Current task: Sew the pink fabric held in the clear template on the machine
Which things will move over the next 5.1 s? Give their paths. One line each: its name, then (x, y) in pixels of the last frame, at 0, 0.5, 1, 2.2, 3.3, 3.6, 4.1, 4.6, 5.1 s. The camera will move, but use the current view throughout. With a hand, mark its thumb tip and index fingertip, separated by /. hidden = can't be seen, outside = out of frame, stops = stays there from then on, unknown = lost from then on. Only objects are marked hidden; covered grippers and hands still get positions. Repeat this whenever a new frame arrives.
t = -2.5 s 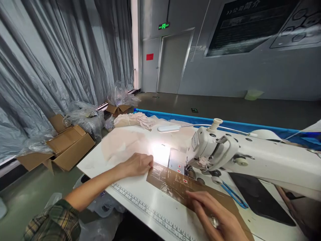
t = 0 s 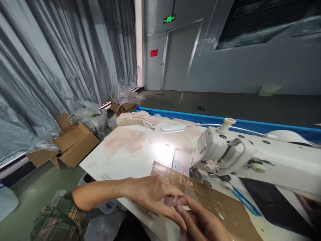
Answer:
sheer pink fabric piece: (172, 202) (187, 210) (190, 199) (182, 186) (170, 178) (174, 184) (174, 185) (172, 185) (171, 184)
left hand: (184, 227)/(187, 211) (174, 174)/(169, 175) (179, 164)/(174, 165) (168, 160)/(168, 158) (168, 177)/(168, 163) (171, 189)/(171, 185) (169, 201)/(168, 209) (161, 209)/(162, 215) (164, 205)/(170, 211)

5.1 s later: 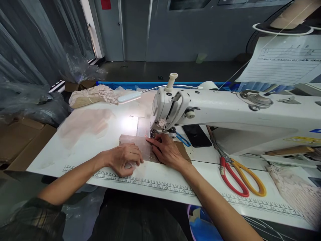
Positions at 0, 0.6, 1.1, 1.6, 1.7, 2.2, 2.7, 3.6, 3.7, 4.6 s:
sheer pink fabric piece: (137, 147) (140, 147) (142, 146) (143, 146) (143, 146) (143, 147) (143, 148) (144, 142) (144, 142) (149, 144)
left hand: (132, 166)/(137, 169) (140, 165)/(138, 168) (139, 166)/(144, 156) (149, 142)/(148, 136) (149, 141)/(149, 135) (148, 142)/(151, 134) (150, 142)/(150, 135) (150, 143)/(149, 138) (151, 142)/(149, 137) (146, 157)/(145, 154)
right hand: (154, 145)/(147, 138) (157, 149)/(148, 145) (157, 154)/(147, 151) (157, 150)/(148, 146) (157, 150)/(149, 145) (157, 150)/(149, 146) (157, 150)/(149, 146) (158, 150)/(150, 143) (158, 149)/(150, 143) (164, 141)/(158, 142)

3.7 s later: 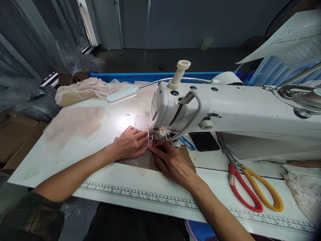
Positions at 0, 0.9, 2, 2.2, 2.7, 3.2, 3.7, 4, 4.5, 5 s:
sheer pink fabric piece: (141, 146) (146, 149) (142, 148) (142, 148) (143, 148) (143, 148) (143, 144) (142, 140) (142, 137) (142, 133)
left hand: (148, 146)/(147, 139) (143, 166)/(142, 161) (142, 164)/(142, 164) (141, 163)/(141, 164) (143, 163)/(141, 164) (142, 169)/(143, 166) (140, 170)/(142, 168) (140, 170)/(143, 163) (142, 165)/(145, 155) (144, 160)/(148, 146)
right hand: (156, 155)/(147, 147) (164, 145)/(157, 145) (157, 150)/(149, 143) (157, 150)/(148, 143) (158, 151)/(148, 145) (157, 151)/(148, 145) (157, 154)/(148, 149) (157, 151)/(149, 144) stops

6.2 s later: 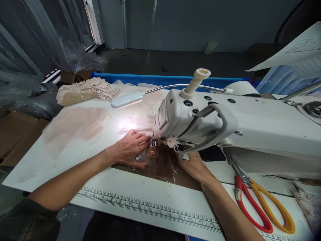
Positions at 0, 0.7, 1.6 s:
sheer pink fabric piece: (144, 129) (142, 124) (144, 120)
right hand: (175, 144)/(167, 147) (169, 149)/(164, 149) (168, 148)/(166, 153)

